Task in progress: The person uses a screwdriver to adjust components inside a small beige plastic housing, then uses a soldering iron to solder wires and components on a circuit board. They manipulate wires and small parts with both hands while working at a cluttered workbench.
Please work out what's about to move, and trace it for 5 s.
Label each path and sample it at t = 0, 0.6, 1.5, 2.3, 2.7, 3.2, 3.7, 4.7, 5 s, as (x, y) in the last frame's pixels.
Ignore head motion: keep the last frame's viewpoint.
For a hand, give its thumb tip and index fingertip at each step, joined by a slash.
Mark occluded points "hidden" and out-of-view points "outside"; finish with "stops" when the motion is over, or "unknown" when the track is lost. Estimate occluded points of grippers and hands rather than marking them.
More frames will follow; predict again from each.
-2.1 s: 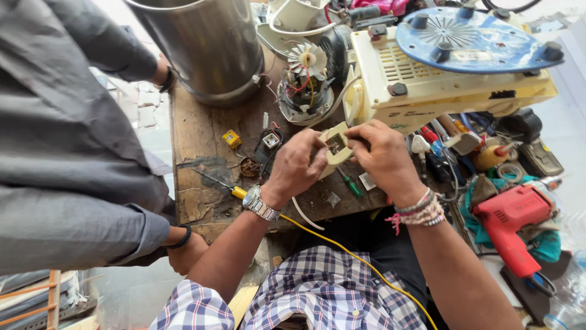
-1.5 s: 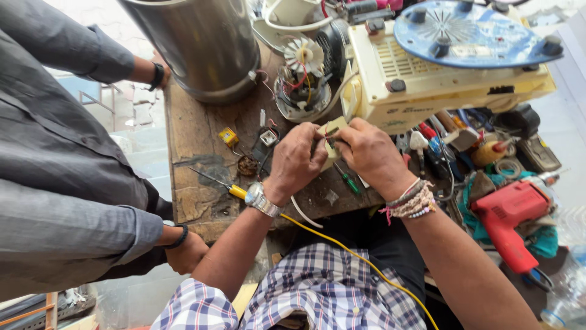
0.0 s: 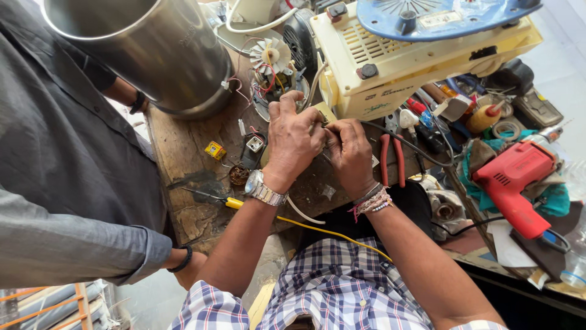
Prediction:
small beige plastic housing: (322, 117) (322, 120) (321, 121) (321, 125) (327, 128) (324, 126) (327, 128) (323, 130) (322, 132)
right hand: (327, 132)/(331, 126) (330, 130)/(331, 121) (329, 127)/(330, 125) (329, 128)/(329, 125) (340, 115)/(342, 125) (338, 128)/(330, 123) (342, 127)/(339, 121) (338, 130)/(330, 122) (323, 131)/(325, 124)

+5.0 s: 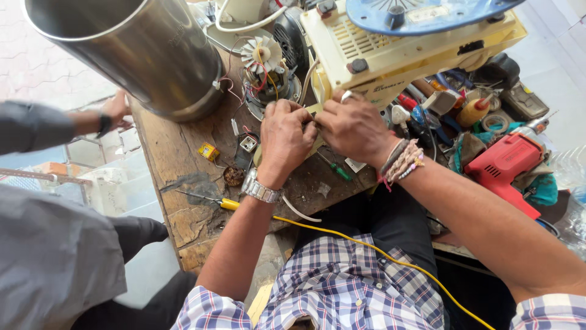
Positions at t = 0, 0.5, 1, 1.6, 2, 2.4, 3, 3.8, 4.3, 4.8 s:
green-handled screwdriver: (334, 166) (332, 167) (342, 160) (334, 147) (333, 146) (332, 148) (332, 146) (336, 144) (331, 143) (329, 141)
right hand: (317, 126)/(318, 118) (337, 180)/(339, 166) (345, 172)/(349, 157) (334, 157)/(338, 143) (335, 157)/(339, 143) (334, 159)/(339, 146) (335, 156)/(338, 143) (338, 154)/(344, 146) (333, 151)/(338, 141) (331, 153)/(337, 143)

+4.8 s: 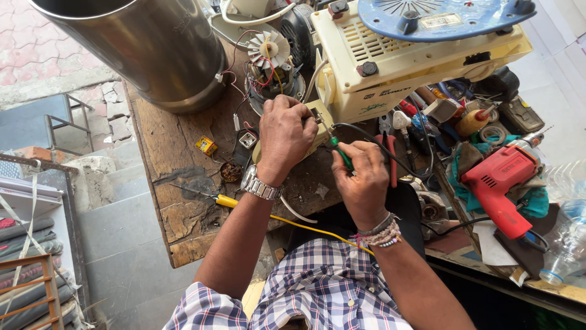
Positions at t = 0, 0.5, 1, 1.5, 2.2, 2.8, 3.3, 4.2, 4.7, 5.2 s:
small beige plastic housing: (320, 126) (320, 127) (314, 128) (313, 130) (312, 133) (289, 132) stops
green-handled screwdriver: (335, 142) (333, 142) (346, 172) (339, 173) (331, 175) stops
yellow soldering iron: (224, 201) (224, 201) (224, 201) (224, 201) (244, 210) (231, 219) (265, 190) stops
left hand: (311, 120)/(308, 118) (311, 119)/(307, 117) (307, 117)/(303, 115) (309, 120)/(302, 113) (315, 144)/(307, 86) (297, 126)/(286, 64) (296, 127)/(282, 71) stops
right hand: (336, 153)/(343, 144) (332, 153)/(339, 144) (346, 183)/(354, 181) (309, 157)/(325, 140) (254, 209)/(241, 209) (262, 229)/(251, 230) (278, 190)/(279, 180) (282, 181)/(280, 176) stops

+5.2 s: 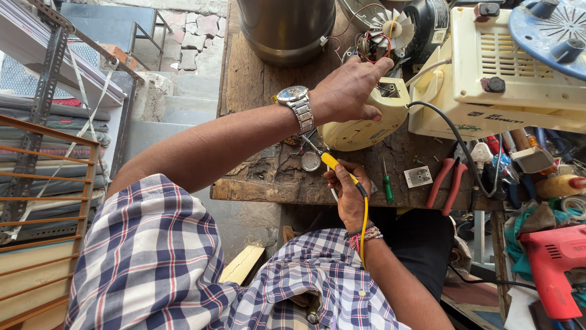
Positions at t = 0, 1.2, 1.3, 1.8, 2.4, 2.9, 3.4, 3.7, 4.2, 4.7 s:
yellow soldering iron: (330, 161) (312, 196) (308, 196) (337, 167) (322, 166) (319, 164) stops
right hand: (340, 166)/(338, 162) (315, 203)/(313, 197) (304, 203)/(306, 193) (342, 163)/(339, 165) (318, 174)/(320, 160) (313, 173)/(314, 157) (313, 170)/(313, 155) (312, 169)/(313, 154) (310, 169)/(311, 154) (310, 180)/(303, 167)

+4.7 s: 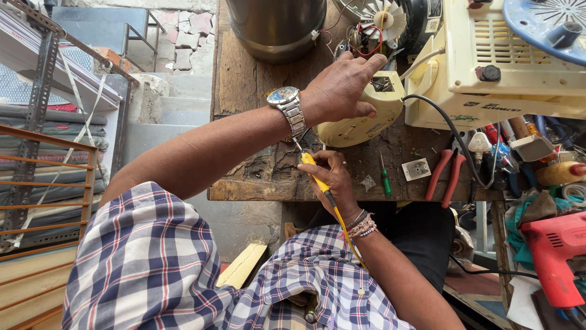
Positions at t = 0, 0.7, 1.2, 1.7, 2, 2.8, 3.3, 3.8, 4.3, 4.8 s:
right hand: (306, 178)/(298, 166) (306, 181)/(297, 169) (308, 182)/(296, 171) (307, 181)/(294, 173) (307, 183)/(295, 175) (309, 187)/(295, 178) (307, 185)/(293, 176) (303, 160)/(311, 150) (297, 160)/(307, 150) (297, 155)/(307, 147)

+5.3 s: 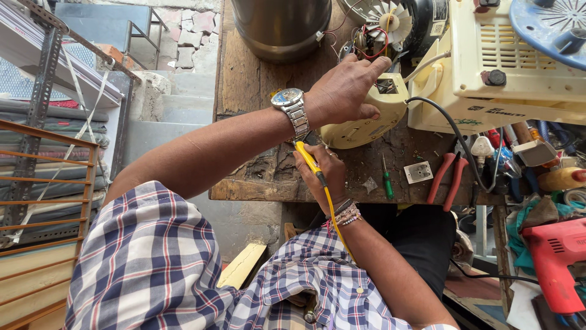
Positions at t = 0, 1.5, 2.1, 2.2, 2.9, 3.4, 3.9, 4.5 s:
small beige plastic housing: (366, 122) (378, 116) (365, 123) stops
yellow soldering iron: (304, 153) (456, 234) (320, 166) (315, 159) (311, 149) stops
right hand: (295, 154)/(305, 147) (476, 229)/(464, 253) (314, 167)/(320, 156) (308, 159)/(316, 151) (303, 149)/(312, 143) stops

